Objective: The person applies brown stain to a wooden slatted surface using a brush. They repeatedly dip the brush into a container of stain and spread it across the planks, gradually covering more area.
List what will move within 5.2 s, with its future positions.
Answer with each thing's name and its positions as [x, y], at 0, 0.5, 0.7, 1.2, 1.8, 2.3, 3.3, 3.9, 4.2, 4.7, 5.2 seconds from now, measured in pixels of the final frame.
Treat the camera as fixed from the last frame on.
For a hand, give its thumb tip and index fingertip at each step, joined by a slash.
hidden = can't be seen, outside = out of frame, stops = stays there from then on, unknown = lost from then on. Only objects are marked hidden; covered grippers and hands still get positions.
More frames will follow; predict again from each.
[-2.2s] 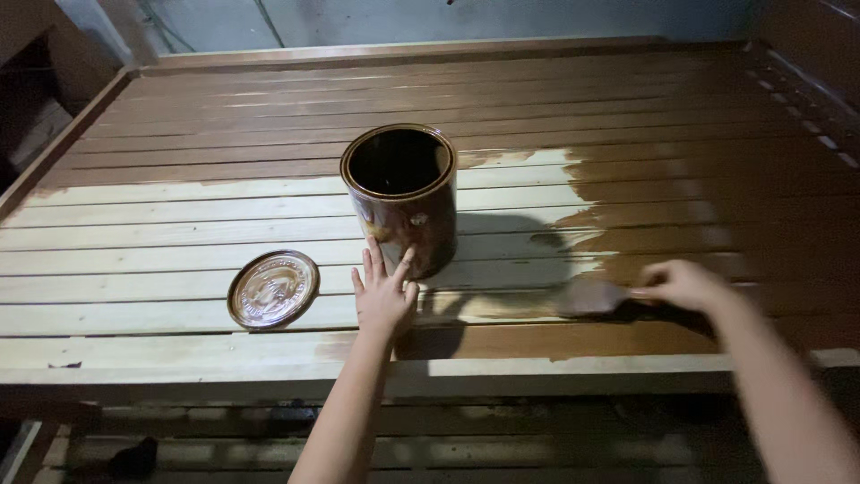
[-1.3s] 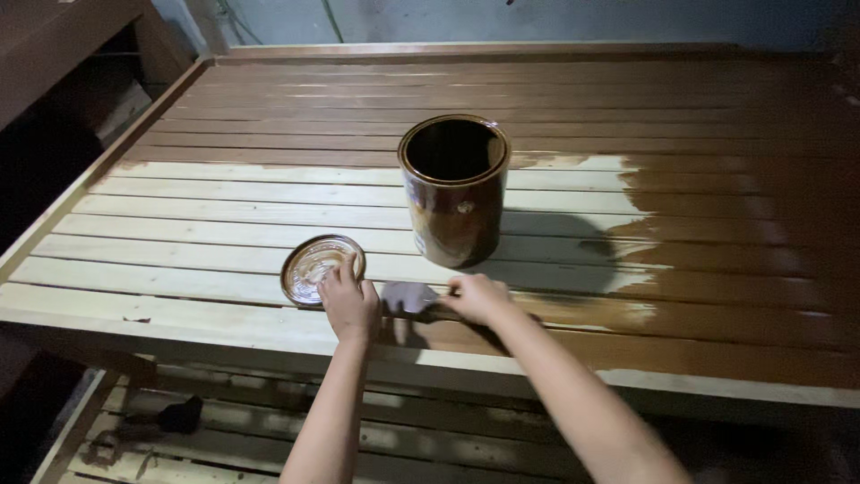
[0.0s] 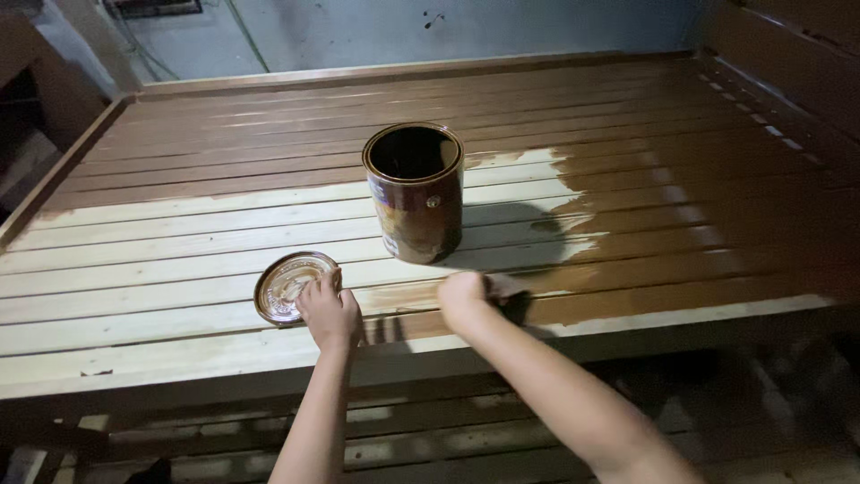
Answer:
paintbrush with yellow and black handle: [500, 286] [540, 286] [641, 279] [447, 299] [538, 285] [516, 288] [469, 295] [687, 260] [628, 204] [493, 182] [437, 196]
open can of brown stain: [417, 192] [417, 192] [417, 192] [417, 192] [417, 192] [417, 192] [417, 192] [417, 192] [415, 193] [419, 195] [348, 207]
left hand: [344, 287]/[334, 267] [373, 282]/[368, 263] [383, 284]/[377, 265] [373, 286]/[367, 267] [392, 285]/[384, 265] [391, 281]/[382, 261] [365, 285]/[359, 267] [409, 271]/[401, 252] [413, 259]/[384, 235] [408, 250]/[376, 222] [340, 264]/[310, 240]
right hand: [452, 296]/[453, 295] [552, 291]/[561, 285] [658, 279]/[668, 269] [477, 299]/[469, 295] [562, 283]/[561, 282] [541, 288]/[540, 285] [492, 297]/[491, 294] [703, 266]/[723, 242] [629, 225]/[655, 220] [483, 201]/[477, 203] [427, 225]/[429, 221]

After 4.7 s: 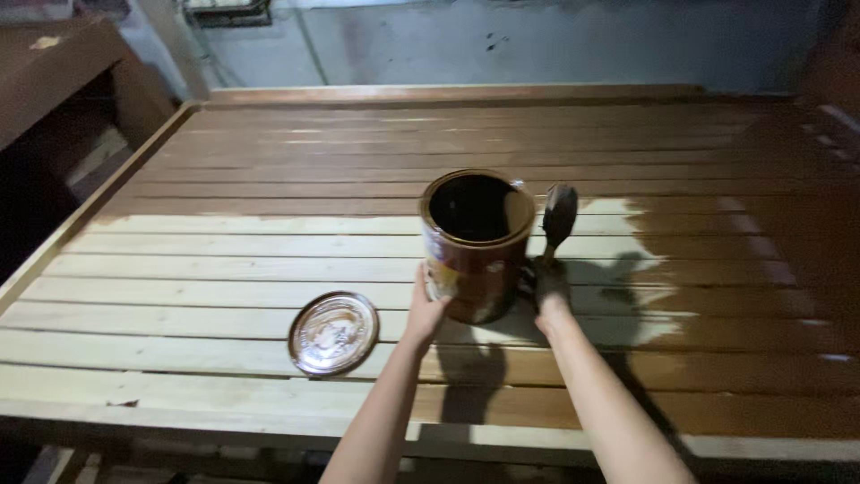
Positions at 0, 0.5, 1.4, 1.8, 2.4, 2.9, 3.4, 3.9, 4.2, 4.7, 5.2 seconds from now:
paintbrush with yellow and black handle: [555, 231] [490, 239] [357, 188] [297, 240] [322, 186] [328, 214] [537, 296] [599, 320] [693, 309] [497, 309] [731, 301]
open can of brown stain: [476, 246] [398, 251] [262, 259] stops
round metal can lid: [333, 333] [333, 333] [217, 364] stops
left hand: [453, 296]/[421, 260] [379, 300]/[351, 270] [258, 321]/[225, 293] [239, 314]/[201, 285] [241, 309]/[205, 278] [260, 308]/[227, 273] [351, 325]/[330, 290] [401, 335]/[386, 302] [404, 333]/[389, 302] [386, 326]/[370, 296] [403, 329]/[390, 303]
right hand: [541, 251]/[534, 251] [476, 270]/[477, 264] [378, 213]/[383, 197] [305, 235]/[307, 227] [347, 155]/[355, 164] [372, 193]/[369, 201] [595, 265]/[576, 279] [614, 299]/[629, 299] [694, 292]/[711, 289] [501, 287]/[509, 288] [727, 291]/[750, 288]

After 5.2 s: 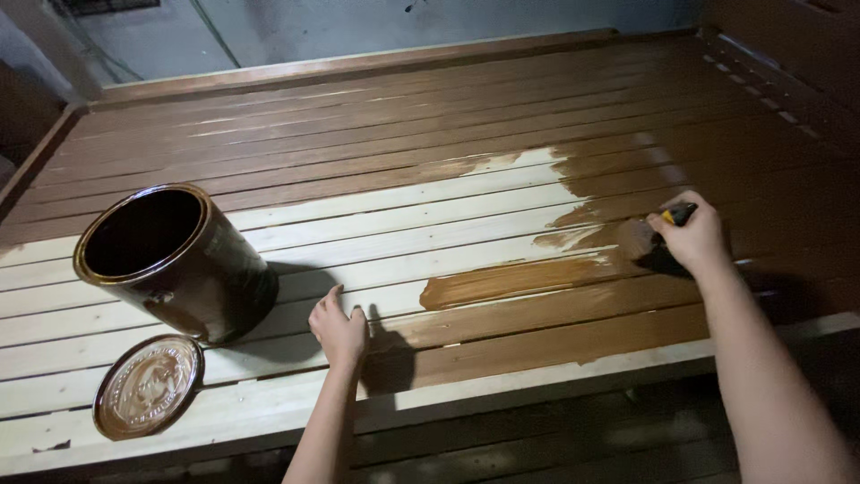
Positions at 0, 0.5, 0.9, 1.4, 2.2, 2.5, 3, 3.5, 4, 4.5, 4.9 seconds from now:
paintbrush with yellow and black handle: [653, 229] [555, 252] [421, 287] [679, 236] [541, 246] [698, 238] [474, 279] [579, 247] [362, 302] [632, 241] [605, 214]
left hand: [355, 310]/[338, 287] [355, 309]/[335, 285] [337, 306]/[317, 282] [364, 295]/[348, 273] [359, 292]/[343, 275] [374, 289]/[360, 270] [364, 290]/[349, 268] [348, 300]/[331, 278] [293, 318]/[275, 297] [357, 292]/[345, 273] [365, 280]/[353, 262]
right hand: [649, 221]/[667, 214] [555, 264]/[538, 255] [430, 281]/[417, 273] [680, 231]/[670, 225] [554, 243]/[551, 230] [697, 239]/[680, 229] [487, 283]/[474, 276] [585, 261]/[565, 245] [371, 294]/[361, 289] [637, 238]/[635, 226] [609, 208]/[617, 195]

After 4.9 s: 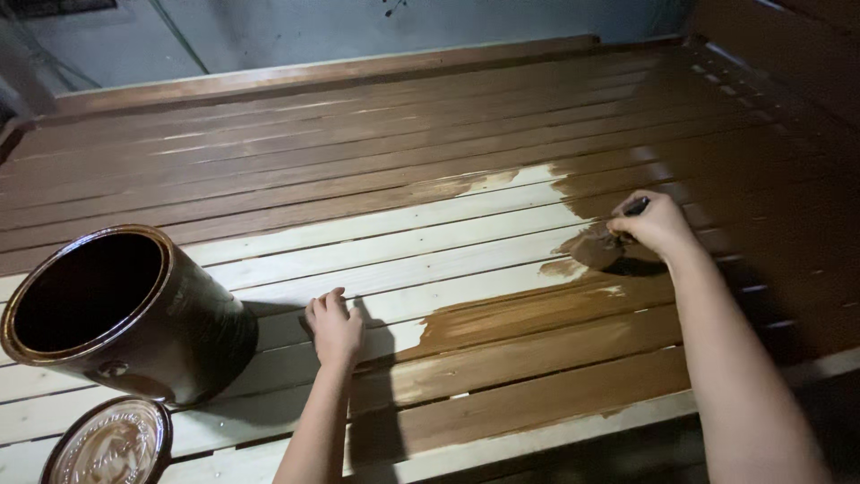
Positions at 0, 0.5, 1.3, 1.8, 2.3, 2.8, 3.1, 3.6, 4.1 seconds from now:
paintbrush with yellow and black handle: [607, 234] [566, 230] [659, 222] [516, 247] [504, 254] [654, 219] [470, 246] [629, 226] [469, 229]
left hand: [354, 310]/[340, 290] [360, 304]/[346, 289] [360, 302]/[343, 287] [361, 302]/[344, 288] [353, 303]/[335, 288] [363, 303]/[345, 288] [360, 301]/[346, 288] [364, 299]/[348, 281] [366, 287]/[348, 267]
right hand: [611, 228]/[620, 213] [558, 221]/[565, 214] [655, 218]/[673, 201] [516, 240]/[530, 235] [501, 241]/[519, 240] [644, 204]/[681, 193] [467, 235]/[485, 231] [630, 212]/[650, 201] [463, 221]/[478, 213]

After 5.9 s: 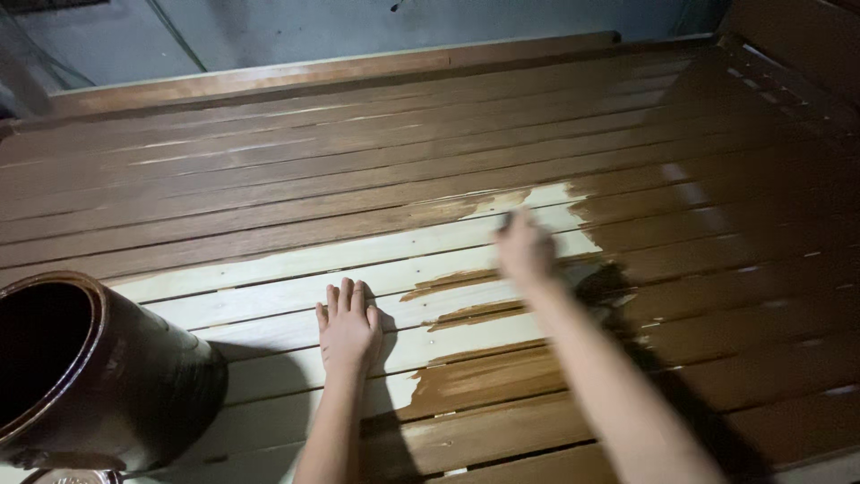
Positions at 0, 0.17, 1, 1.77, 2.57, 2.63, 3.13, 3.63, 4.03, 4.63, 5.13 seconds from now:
paintbrush with yellow and black handle: [505, 229] [419, 259] [448, 216] [523, 204] [612, 182] [588, 180] [473, 201] [514, 178] [443, 198] [560, 172] [556, 186]
left hand: [371, 308]/[356, 281] [371, 304]/[357, 277] [385, 288]/[368, 260] [388, 289]/[373, 258] [388, 288]/[372, 256] [388, 288]/[371, 256] [382, 289]/[362, 257] [383, 290]/[364, 257] [381, 290]/[362, 257] stops
right hand: [494, 233]/[514, 219] [419, 247]/[436, 238] [441, 209]/[463, 190] [518, 182]/[534, 191] [611, 162]/[655, 131] [581, 164]/[617, 137] [473, 177]/[490, 167] [517, 161]/[537, 156] [441, 174]/[453, 165] [553, 174]/[572, 153] [554, 162]/[582, 143]

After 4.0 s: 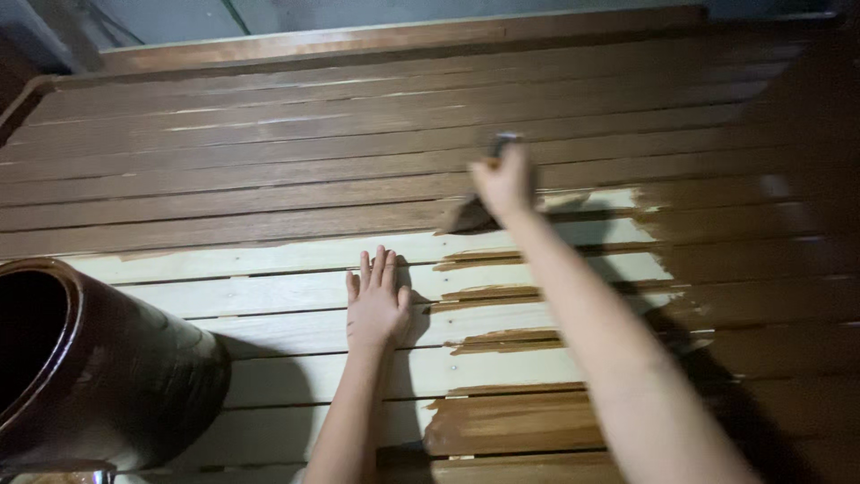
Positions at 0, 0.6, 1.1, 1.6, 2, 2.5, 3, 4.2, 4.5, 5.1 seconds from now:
paintbrush with yellow and black handle: [482, 192] [624, 173] [616, 189] [578, 190] [475, 224] [549, 287] [536, 270] [707, 346] [492, 362] [520, 374]
left hand: [404, 288]/[388, 250] [401, 289]/[384, 251] [398, 289]/[381, 251] [400, 288]/[384, 252] [399, 286]/[383, 248] [404, 293]/[384, 260] [404, 307]/[385, 268] [387, 380]/[370, 338] [400, 388]/[383, 346] [408, 402]/[388, 358]
right hand: [484, 165]/[498, 155] [615, 175]/[641, 152] [617, 161]/[656, 141] [566, 187]/[588, 168] [469, 214]/[494, 209] [588, 298]/[594, 279] [543, 300]/[558, 277] [694, 353]/[699, 354] [511, 385]/[520, 375] [552, 408]/[553, 384]

